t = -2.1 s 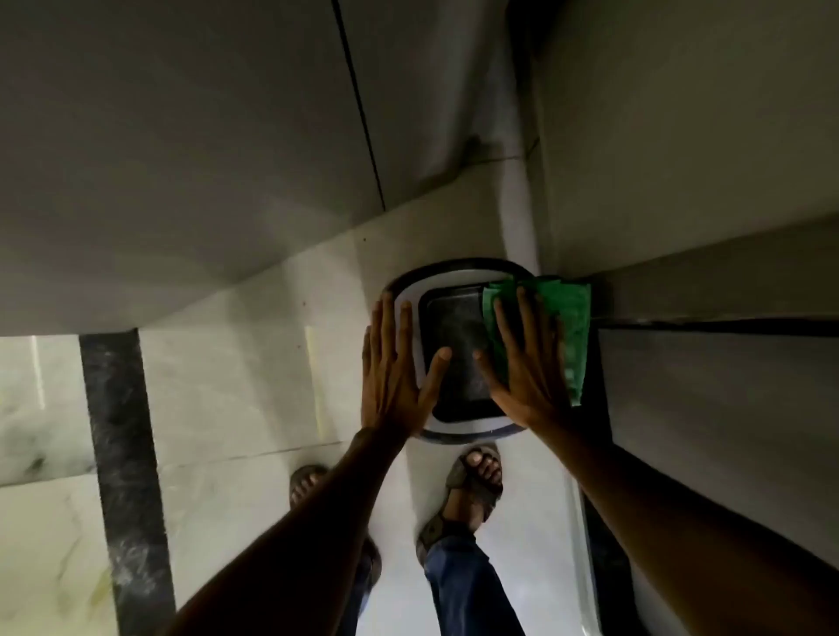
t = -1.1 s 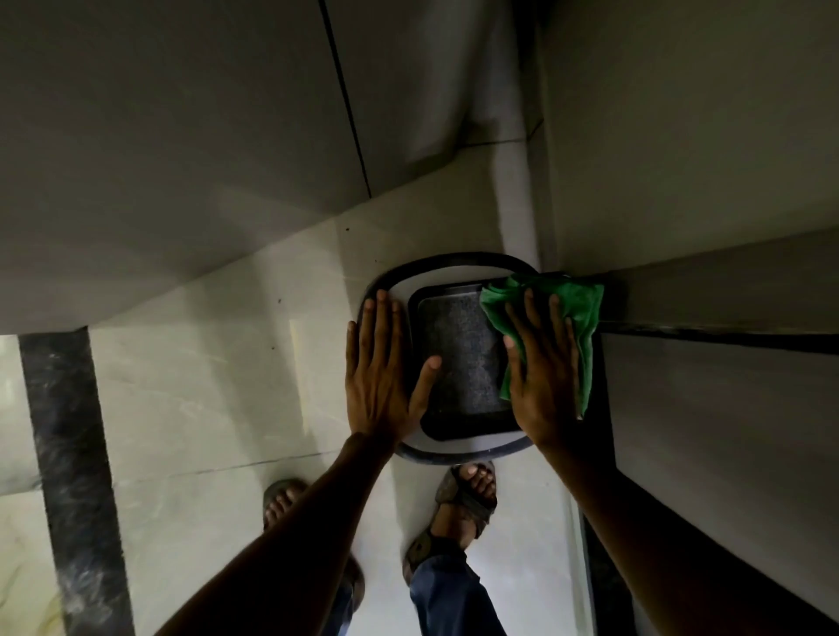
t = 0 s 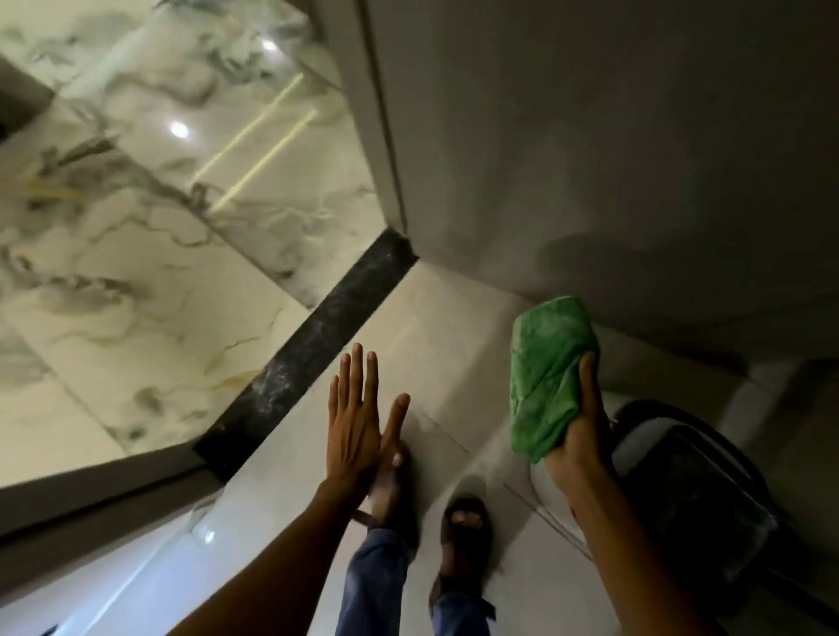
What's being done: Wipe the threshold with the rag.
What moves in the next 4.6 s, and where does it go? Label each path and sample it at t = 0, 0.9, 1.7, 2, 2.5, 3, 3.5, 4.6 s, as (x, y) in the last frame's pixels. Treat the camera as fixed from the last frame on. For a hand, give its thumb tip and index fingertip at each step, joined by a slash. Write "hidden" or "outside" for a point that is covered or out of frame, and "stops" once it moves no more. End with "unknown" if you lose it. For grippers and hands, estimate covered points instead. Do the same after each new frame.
green rag: (551, 374) (278, 363) (264, 387) (290, 363) (353, 295) (374, 265) (359, 284) (249, 411)
left hand: (403, 396)/(367, 353) (273, 442)/(244, 435) (289, 438)/(255, 432) (291, 440)/(256, 432) (293, 438)/(259, 432) (292, 453)/(260, 437) (280, 455)/(246, 445) (273, 460)/(235, 455)
right hand: (589, 359)/(558, 350) (281, 366)/(280, 349) (267, 410)/(251, 398) (289, 383)/(277, 367) (347, 305)/(341, 286) (370, 272)/(372, 250) (354, 291)/(357, 268) (256, 430)/(236, 421)

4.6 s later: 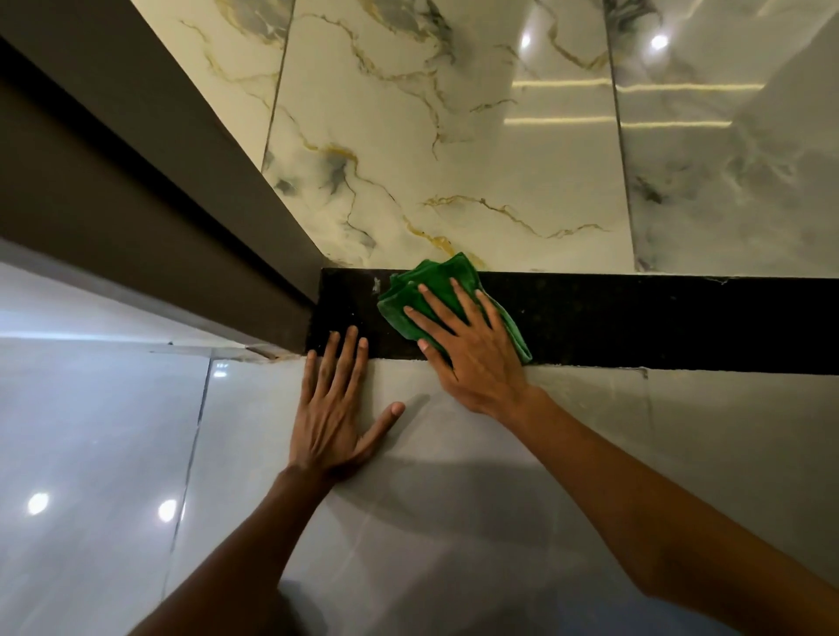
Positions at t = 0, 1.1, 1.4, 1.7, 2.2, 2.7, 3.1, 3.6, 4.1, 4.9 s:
green rag: (446, 304) (713, 309) outside outside outside (752, 300) (584, 290) (426, 297) (430, 324) (620, 309)
left hand: (397, 400)/(361, 336) (476, 386)/(434, 325) (481, 382)/(433, 323) (482, 385)/(431, 326) (475, 384)/(434, 323) (470, 379)/(428, 318) (419, 379)/(374, 322) (383, 379)/(333, 327) (383, 377)/(339, 326) (484, 392)/(449, 330)
right hand: (422, 338)/(412, 297) (685, 318)/(691, 283) outside outside (835, 330)/outside (713, 300)/(732, 271) (555, 300)/(561, 263) (403, 324)/(399, 282) (416, 360)/(397, 321) (593, 326)/(596, 288)

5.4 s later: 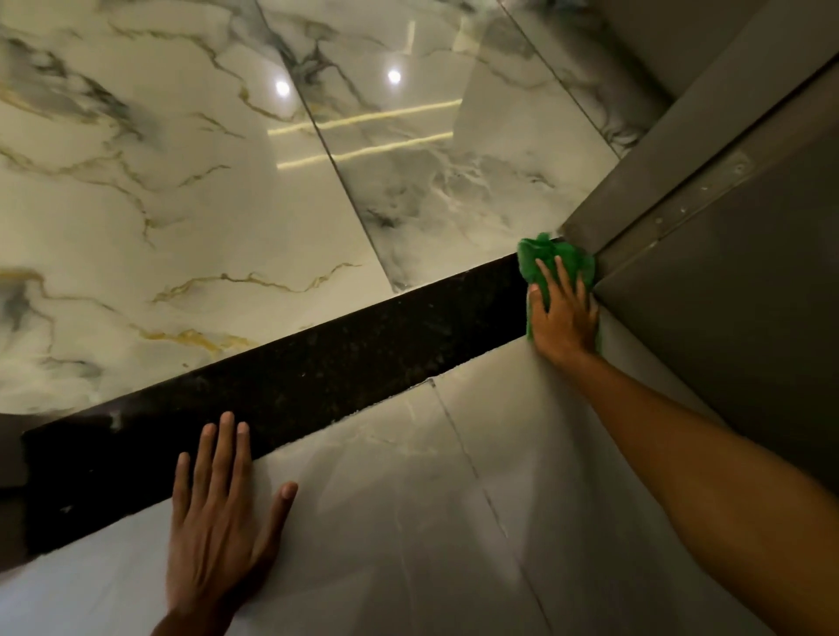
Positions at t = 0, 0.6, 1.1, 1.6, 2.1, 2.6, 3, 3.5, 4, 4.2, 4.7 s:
green rag: (557, 275) (567, 298) (510, 301) (350, 331) (180, 391) (137, 438) (243, 418) (442, 309) (568, 287) (568, 294) (542, 315)
left hand: (289, 477)/(236, 427) (289, 473)/(236, 424) (269, 483)/(211, 428) (192, 512)/(122, 473) (145, 551)/(69, 519) (140, 555)/(31, 535) (177, 534)/(103, 493) (221, 502)/(166, 453) (244, 489)/(192, 440) (246, 490)/(190, 440) (250, 484)/(194, 435)
right hand: (535, 286)/(543, 258) (547, 308)/(561, 282) (479, 307)/(498, 277) (326, 354)/(330, 311) (166, 434)/(139, 390) (144, 480)/(92, 470) (248, 462)/(205, 435) (428, 334)/(420, 299) (547, 299)/(557, 273) (549, 303)/(558, 281) (548, 319)/(555, 310)

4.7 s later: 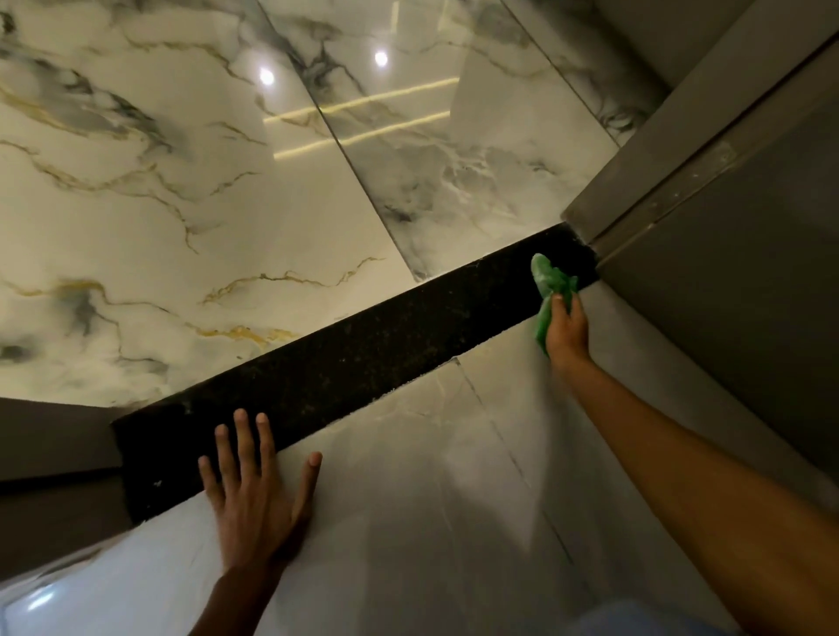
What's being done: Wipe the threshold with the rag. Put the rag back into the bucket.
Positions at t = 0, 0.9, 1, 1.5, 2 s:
green rag: (552, 295) outside hidden hidden outside

